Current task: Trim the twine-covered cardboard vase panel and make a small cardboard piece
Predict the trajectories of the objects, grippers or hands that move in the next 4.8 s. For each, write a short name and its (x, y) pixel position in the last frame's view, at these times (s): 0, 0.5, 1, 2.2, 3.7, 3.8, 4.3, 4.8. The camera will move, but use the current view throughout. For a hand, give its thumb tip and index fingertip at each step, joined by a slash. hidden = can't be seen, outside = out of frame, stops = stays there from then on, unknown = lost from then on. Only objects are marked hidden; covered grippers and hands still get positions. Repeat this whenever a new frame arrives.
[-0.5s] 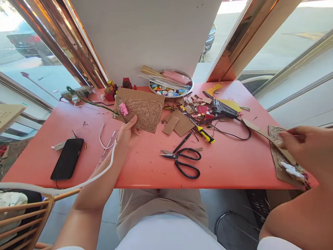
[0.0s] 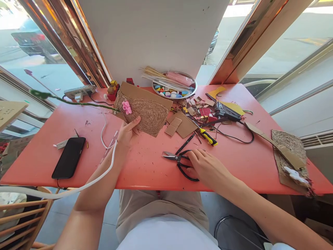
twine-covered cardboard vase panel with pink flower: (142, 110) (137, 109) (137, 110) (137, 106) (108, 99) (108, 98) (139, 112) (141, 113)
black scissors: (182, 160) (194, 145) (176, 140) (171, 147) (160, 158) stops
clear plastic ruler: (108, 151) hidden hidden hidden (123, 140) (132, 136) (203, 100) (193, 97)
left hand: (142, 116)/(135, 103) (133, 115)/(130, 104) (135, 118)/(126, 99) (143, 118)/(135, 105) (114, 105)/(109, 97) (114, 105)/(110, 97) (143, 117)/(138, 110) (144, 119)/(139, 112)
right hand: (188, 162)/(186, 163) (188, 153)/(187, 153) (165, 144)/(167, 142) (163, 149)/(164, 146) (143, 132)/(139, 137) (154, 130)/(151, 135) (180, 118)/(180, 118) (180, 125)/(180, 125)

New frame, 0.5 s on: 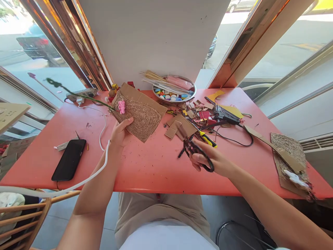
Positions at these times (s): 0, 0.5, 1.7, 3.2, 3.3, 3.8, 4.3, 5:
twine-covered cardboard vase panel with pink flower: (137, 112) (137, 113) (137, 109) (109, 102) (109, 102) (139, 115) (141, 116) (136, 114)
black scissors: (194, 148) (176, 142) (171, 149) (160, 161) stops
clear plastic ruler: hidden hidden hidden (128, 143) (135, 139) (201, 104) (191, 101) (170, 115)
left hand: (133, 118)/(130, 107) (135, 121)/(127, 102) (143, 121)/(136, 108) (115, 108)/(110, 100) (115, 108)/(111, 100) (144, 120)/(138, 112) (144, 121)/(139, 115) (138, 119)/(132, 114)
right hand: (188, 155)/(187, 155) (165, 147)/(166, 145) (163, 151)/(163, 149) (143, 135)/(139, 140) (154, 133)/(151, 138) (180, 121)/(180, 121) (180, 128)/(180, 128) (189, 131)/(184, 127)

